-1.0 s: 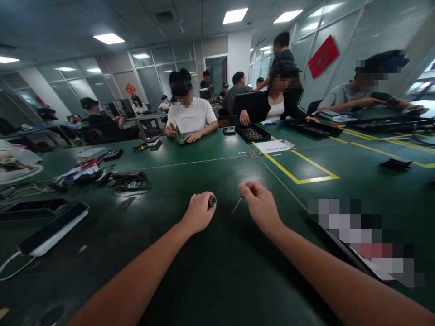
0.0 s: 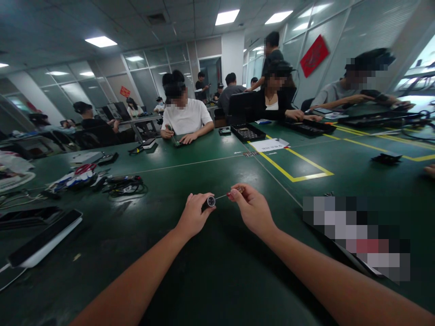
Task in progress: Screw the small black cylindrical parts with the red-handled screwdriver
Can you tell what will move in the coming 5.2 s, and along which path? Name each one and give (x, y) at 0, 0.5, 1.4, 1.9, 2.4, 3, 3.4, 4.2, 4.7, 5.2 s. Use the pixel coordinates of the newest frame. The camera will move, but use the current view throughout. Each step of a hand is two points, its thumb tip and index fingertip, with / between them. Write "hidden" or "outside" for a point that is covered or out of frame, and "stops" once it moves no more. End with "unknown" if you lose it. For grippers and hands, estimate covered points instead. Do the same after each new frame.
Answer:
right hand: (232, 190)/(230, 190) (236, 186)/(229, 194) (236, 190)/(232, 195) (243, 183)/(240, 190) (238, 184)/(234, 189) (237, 184)/(232, 193) (239, 184)/(236, 190) (236, 184)/(233, 190) (239, 188)/(233, 193) (239, 183)/(238, 191)

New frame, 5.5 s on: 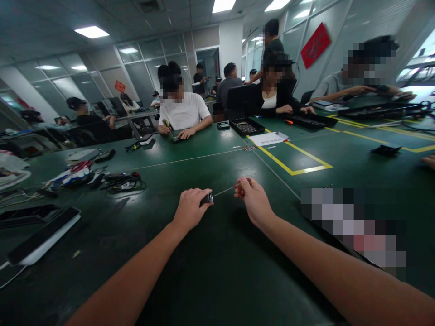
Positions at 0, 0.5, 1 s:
red-handled screwdriver: (230, 188) (231, 189) (237, 182)
small black cylindrical part: (207, 198) (208, 200) (206, 190)
right hand: (239, 177)/(237, 183) (240, 178)/(236, 183) (249, 173)/(244, 177)

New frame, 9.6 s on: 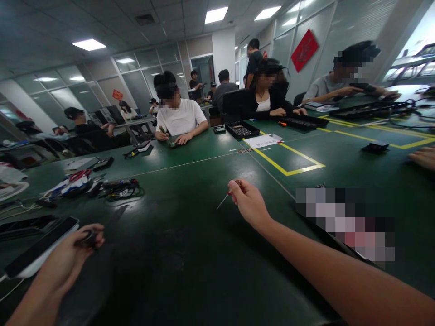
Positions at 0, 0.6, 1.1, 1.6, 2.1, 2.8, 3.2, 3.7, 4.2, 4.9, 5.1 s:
red-handled screwdriver: (226, 197) (225, 192) (224, 191) (223, 191) (222, 192) (223, 193) (229, 192) (227, 191) (226, 193) (231, 181) (231, 180)
small black cylindrical part: hidden (207, 202) (206, 199) (206, 199) (205, 199) (206, 199) (207, 200) (206, 200) (209, 202) (198, 190) (202, 192)
small round metal insert: hidden hidden hidden hidden hidden hidden hidden (211, 199) (214, 201) (220, 201) (220, 201)
right hand: (230, 181)/(228, 191) (232, 181)/(229, 188) (229, 183)/(227, 187) (230, 183)/(227, 186) (228, 186)/(226, 189) (230, 186)/(228, 186) (237, 179)/(236, 186) (234, 181)/(232, 186) (232, 183)/(230, 189) (235, 181)/(233, 178) (235, 181)/(232, 178)

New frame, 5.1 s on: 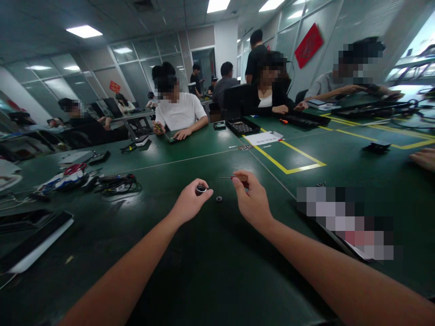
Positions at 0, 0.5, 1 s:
small black cylindrical part: (200, 189) (216, 197) hidden
left hand: (210, 191)/(208, 189) (223, 203)/(220, 198) (212, 196)/(215, 198)

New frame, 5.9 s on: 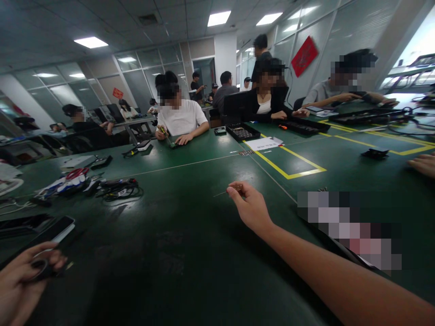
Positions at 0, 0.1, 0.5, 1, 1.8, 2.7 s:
red-handled screwdriver: (224, 192) (222, 199) (229, 206) (228, 193) (227, 191) (229, 195)
small black cylindrical part: hidden (78, 243) (194, 197) (209, 202) (209, 198) (211, 202)
right hand: (228, 188)/(228, 188) (226, 190)/(227, 194) (229, 188)/(233, 199) (237, 184)/(233, 187) (234, 184)/(233, 190) (235, 184)/(229, 188)

